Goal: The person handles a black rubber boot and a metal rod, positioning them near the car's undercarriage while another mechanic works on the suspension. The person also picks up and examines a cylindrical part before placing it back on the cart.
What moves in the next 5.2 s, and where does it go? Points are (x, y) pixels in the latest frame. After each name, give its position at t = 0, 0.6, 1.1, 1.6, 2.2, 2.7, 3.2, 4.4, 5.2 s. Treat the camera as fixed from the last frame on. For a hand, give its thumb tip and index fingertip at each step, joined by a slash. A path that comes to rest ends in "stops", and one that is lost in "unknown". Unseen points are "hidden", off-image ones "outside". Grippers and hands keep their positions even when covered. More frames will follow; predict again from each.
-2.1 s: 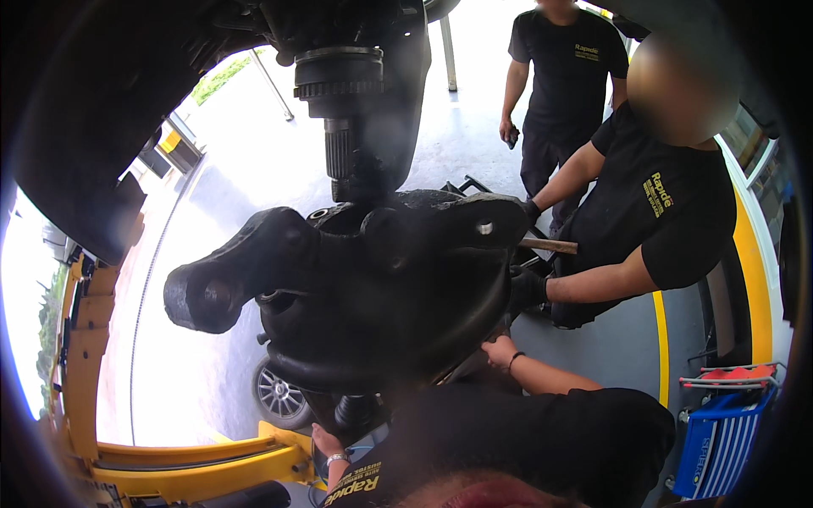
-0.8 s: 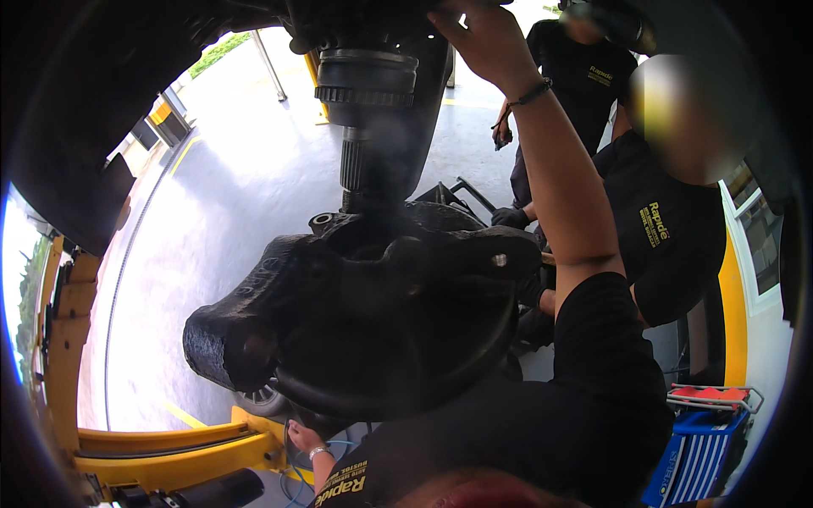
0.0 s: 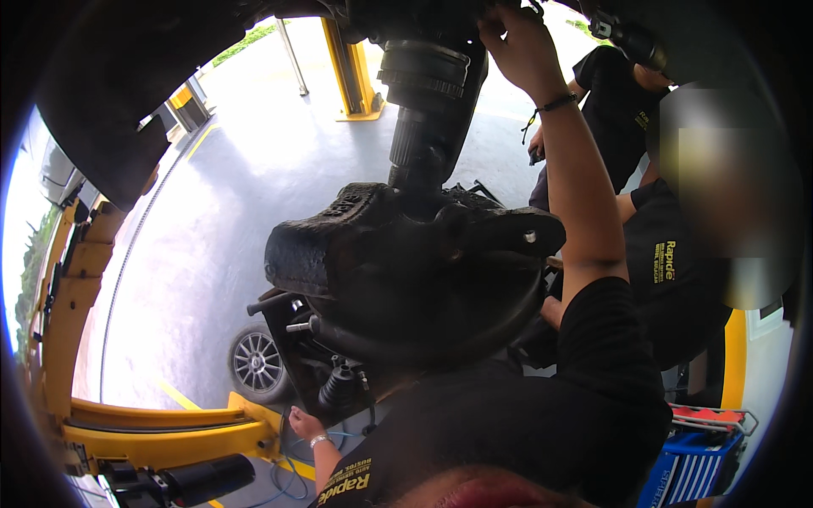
right hand: (488, 25)/(494, 26) (463, 7)/(469, 2) (488, 9)/(494, 7) (527, 222)/(524, 214) (463, 334)/(466, 328) (460, 324)/(464, 318) (451, 341)/(452, 336) (446, 331)/(449, 326) (448, 331)/(451, 324)

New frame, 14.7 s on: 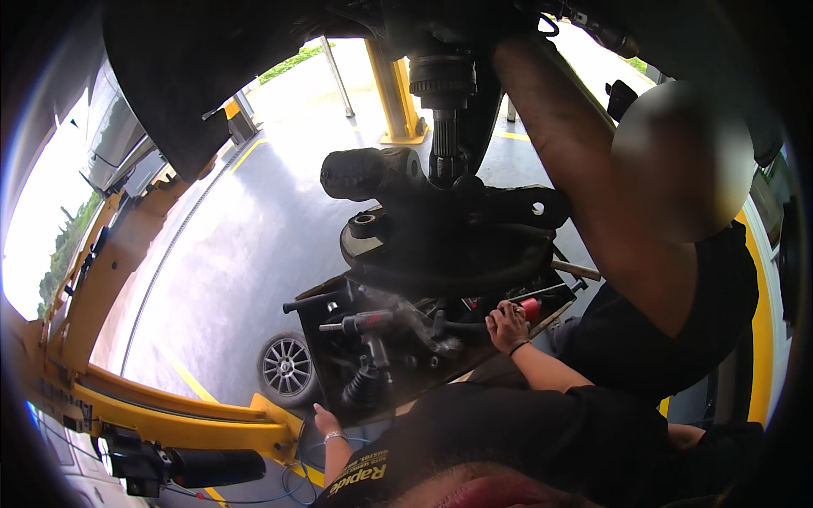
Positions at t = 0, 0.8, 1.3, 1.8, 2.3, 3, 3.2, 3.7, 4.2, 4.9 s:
black ribbed rubber boot: (362, 387) (362, 387) (362, 387) (362, 387) (362, 387) (362, 387) (362, 387) (362, 371) (305, 341) (309, 328)
left hand: (313, 401)/(325, 413) (311, 401)/(328, 408) (311, 403)/(329, 406) (310, 405)/(329, 408) (312, 403)/(330, 407) (320, 405)/(333, 414) (319, 403)/(330, 411) (378, 376)/(352, 367) (278, 344)/(303, 317) (281, 339)/(301, 311)

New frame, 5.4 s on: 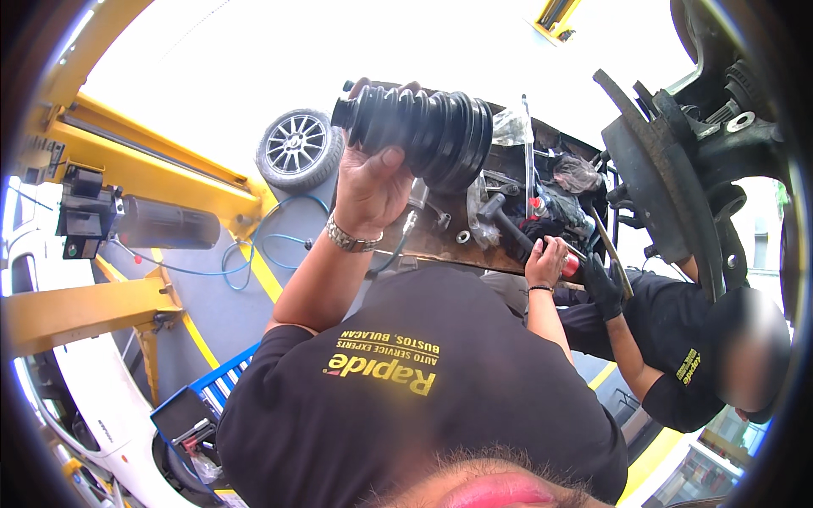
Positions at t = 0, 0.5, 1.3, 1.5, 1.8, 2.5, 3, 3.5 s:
black ribbed rubber boot: (417, 131) (405, 135) (505, 208) (501, 224) (515, 235) (519, 248) (568, 250) (570, 263)
left hand: (390, 151)/(381, 88) (378, 134)/(392, 100) (471, 204)/(474, 173) (477, 224)/(484, 191) (489, 245)/(503, 208) (502, 212)/(522, 192) (557, 239)/(569, 203) (569, 246)/(570, 222)
right hand: (538, 240)/(548, 238) (536, 240)/(542, 240) (496, 234)/(529, 194) (487, 250)/(525, 203) (500, 254)/(539, 214) (510, 261)/(542, 225) (551, 262)/(578, 224) (565, 255)/(585, 222)

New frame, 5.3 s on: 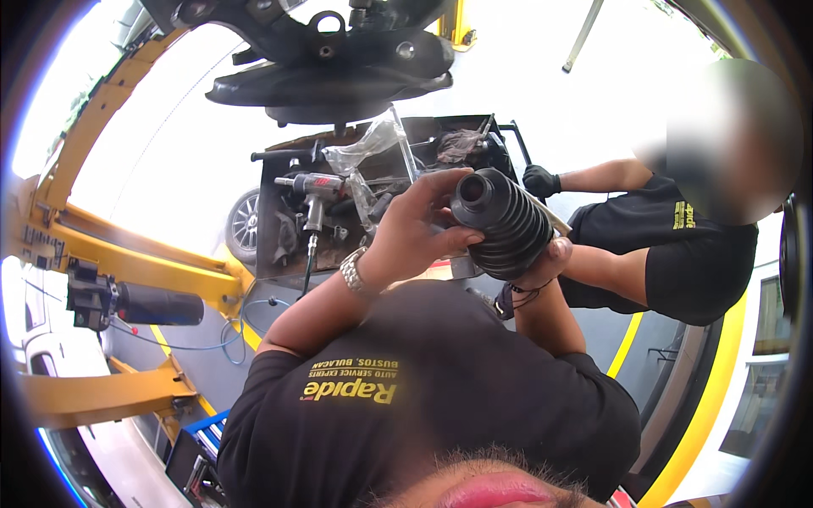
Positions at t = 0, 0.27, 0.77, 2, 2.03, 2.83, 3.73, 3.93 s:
black ribbed rubber boot: (502, 224) (510, 211) (491, 230) (470, 233) (464, 238) (454, 313) (337, 333) (312, 331)
left hand: (473, 239)/(465, 175) (488, 224)/(480, 168) (461, 246)/(455, 198) (451, 208)/(464, 197) (453, 214)/(467, 204) (435, 272)/(446, 270) (325, 327)/(336, 305) (303, 332)/(313, 307)
right hand: (558, 237)/(491, 193) (551, 231)/(503, 183) (497, 289)/(475, 220) (560, 269)/(523, 244) (550, 259)/(526, 228) (457, 312)/(473, 285) (339, 351)/(347, 303) (322, 356)/(329, 313)

